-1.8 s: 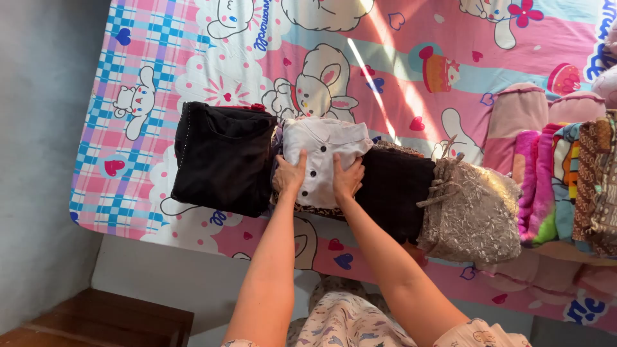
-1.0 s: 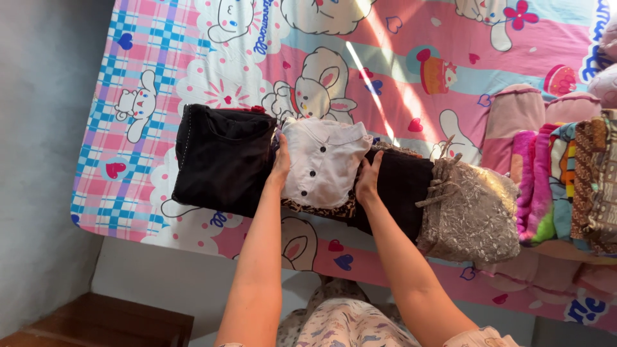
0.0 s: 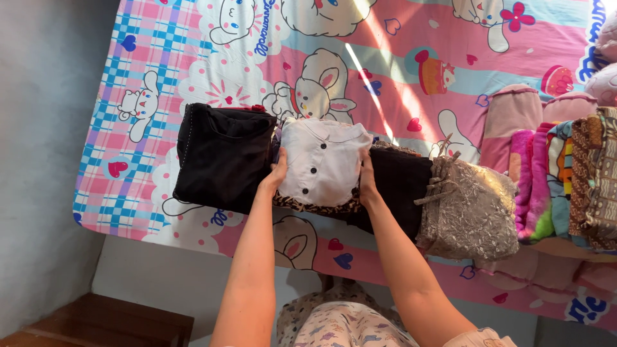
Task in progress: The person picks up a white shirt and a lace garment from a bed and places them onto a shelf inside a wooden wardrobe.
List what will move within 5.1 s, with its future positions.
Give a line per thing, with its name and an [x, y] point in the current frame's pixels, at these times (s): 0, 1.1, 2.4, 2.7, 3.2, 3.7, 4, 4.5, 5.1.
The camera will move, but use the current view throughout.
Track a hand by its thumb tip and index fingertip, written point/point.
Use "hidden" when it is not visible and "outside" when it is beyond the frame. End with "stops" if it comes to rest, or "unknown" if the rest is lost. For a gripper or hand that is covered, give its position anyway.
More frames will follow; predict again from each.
folded white buttoned shirt with leopard-print garment: [322, 164] [335, 155] [329, 158] [328, 154] [328, 152] [332, 147] [332, 144] [332, 145] [343, 145]
left hand: [285, 149]/[283, 168] [277, 134]/[306, 154] [300, 150]/[304, 157] [299, 150]/[305, 156] [299, 149]/[309, 154] [279, 134]/[306, 136] [284, 130]/[302, 132] [289, 133]/[306, 133] [277, 130]/[315, 135]
right hand: [366, 150]/[350, 154] [314, 184]/[311, 161] [357, 145]/[375, 153] [350, 141]/[360, 142] [365, 125]/[365, 129] [377, 119]/[371, 124] [375, 120]/[373, 122] [377, 120]/[360, 132] [405, 114]/[363, 137]

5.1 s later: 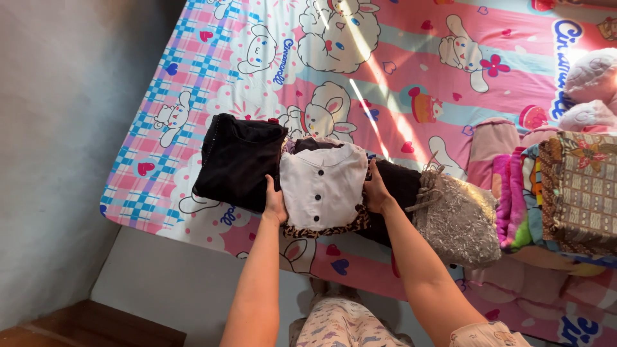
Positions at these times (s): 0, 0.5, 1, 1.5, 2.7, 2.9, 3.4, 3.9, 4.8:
folded white buttoned shirt with leopard-print garment: [323, 187] [339, 188] [355, 184] [354, 171] [359, 212] [357, 210] [358, 214] [360, 237] [333, 227]
left hand: [264, 173]/[299, 179] [286, 171]/[310, 172] [302, 167]/[318, 166] [305, 155]/[317, 152] [304, 194]/[318, 188] [304, 192]/[317, 188] [308, 201]/[316, 197] [285, 220]/[319, 212] [283, 216]/[302, 207]
right hand: [374, 158]/[342, 181] [390, 159]/[358, 175] [399, 152]/[373, 157] [394, 140]/[381, 142] [397, 171]/[380, 170] [396, 169]/[377, 170] [397, 179]/[375, 187] [407, 190]/[372, 203] [368, 193]/[368, 188]

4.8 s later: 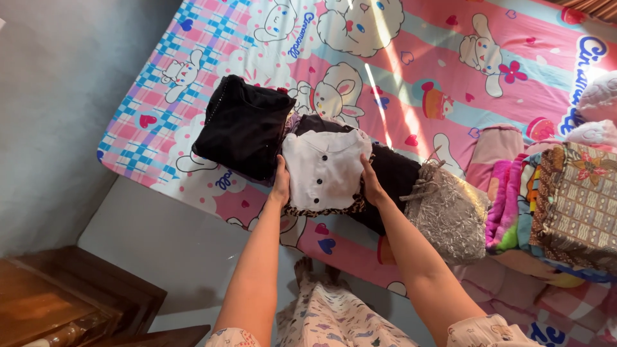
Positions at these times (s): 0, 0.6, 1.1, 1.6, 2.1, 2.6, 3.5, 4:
folded white buttoned shirt with leopard-print garment: [325, 173] [311, 162] [311, 162] [311, 162] [311, 162] [319, 159] [324, 163] [324, 161]
left hand: [278, 154]/[295, 155] [309, 178]/[298, 154] [308, 176]/[300, 153] [306, 148]/[299, 126] [310, 139]/[300, 127] [308, 141]/[304, 129] [322, 134]/[308, 120] [321, 140]/[301, 132]
right hand: [363, 156]/[362, 156] [322, 170]/[336, 144] [311, 174]/[324, 149] [317, 139]/[326, 122] [319, 132]/[330, 125] [317, 124]/[328, 128] [326, 139]/[351, 127] [325, 150]/[355, 118]

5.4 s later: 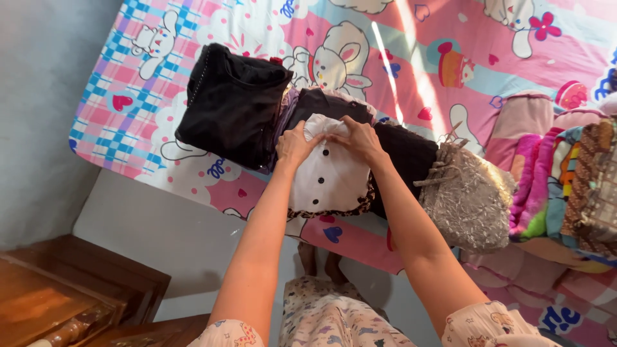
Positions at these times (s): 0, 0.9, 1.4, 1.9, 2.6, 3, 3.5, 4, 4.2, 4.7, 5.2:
folded white buttoned shirt with leopard-print garment: [328, 168] [322, 177] [318, 173] [310, 171] [304, 174] [303, 179] [296, 197] [285, 237] [272, 255] [226, 318] outside
left hand: [326, 137]/[304, 122] [314, 142]/[294, 141] [307, 137]/[288, 140] [295, 134]/[278, 138] [284, 136]/[268, 140] [283, 142]/[267, 147] [273, 160]/[258, 165] [250, 209]/[236, 214] [232, 237]/[223, 241] [169, 323]/[170, 327] outside
right hand: [326, 137]/[343, 124] [317, 146]/[336, 138] [312, 142]/[331, 134] [302, 139]/[321, 130] [293, 142]/[313, 132] [292, 147]/[312, 135] [282, 167]/[303, 154] [260, 220]/[272, 190] [242, 241]/[263, 215] [175, 330]/[195, 290] outside

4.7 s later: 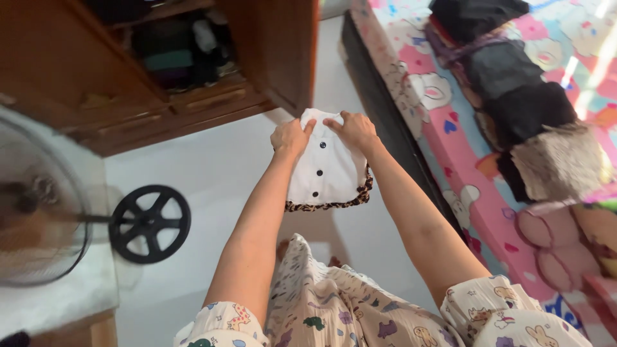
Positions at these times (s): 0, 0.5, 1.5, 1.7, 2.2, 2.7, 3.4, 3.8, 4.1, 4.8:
folded white buttoned shirt with leopard-print garment: [327, 163] [250, 151] [207, 118] [209, 108] [213, 75] [204, 37] outside outside outside outside
left hand: [314, 121]/[300, 130] [232, 111]/[222, 121] [186, 81]/[180, 95] [188, 71]/[181, 85] [194, 39]/[186, 53] outside/[179, 12] outside outside outside outside
right hand: [323, 121]/[342, 123] [239, 111]/[263, 111] [188, 77]/[214, 78] [190, 68]/[218, 71] [195, 33]/[220, 36] outside outside outside outside outside

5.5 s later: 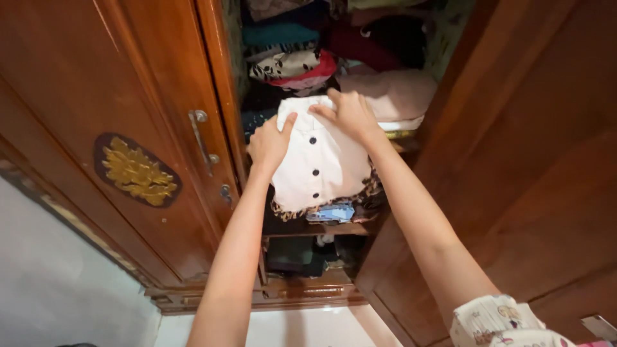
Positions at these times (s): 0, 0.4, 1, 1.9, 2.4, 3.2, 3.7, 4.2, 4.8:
folded white buttoned shirt with leopard-print garment: [318, 157] [320, 126] [316, 92] [296, 89] [295, 92] [291, 104] [289, 111] stops
left hand: [296, 115]/[283, 121] [289, 87]/[278, 89] [272, 72]/[270, 76] [284, 92]/[244, 80] [293, 80]/[276, 56] [289, 89]/[276, 79] [287, 88]/[286, 67] [274, 75]/[273, 78] [280, 79]/[271, 59]
right hand: [311, 109]/[336, 106] [303, 75]/[324, 65] [277, 46]/[287, 29] [261, 66]/[253, 54] [269, 59]/[269, 34] [290, 89]/[304, 81] [300, 85]/[294, 70] [301, 77]/[302, 77] [306, 82]/[308, 80]

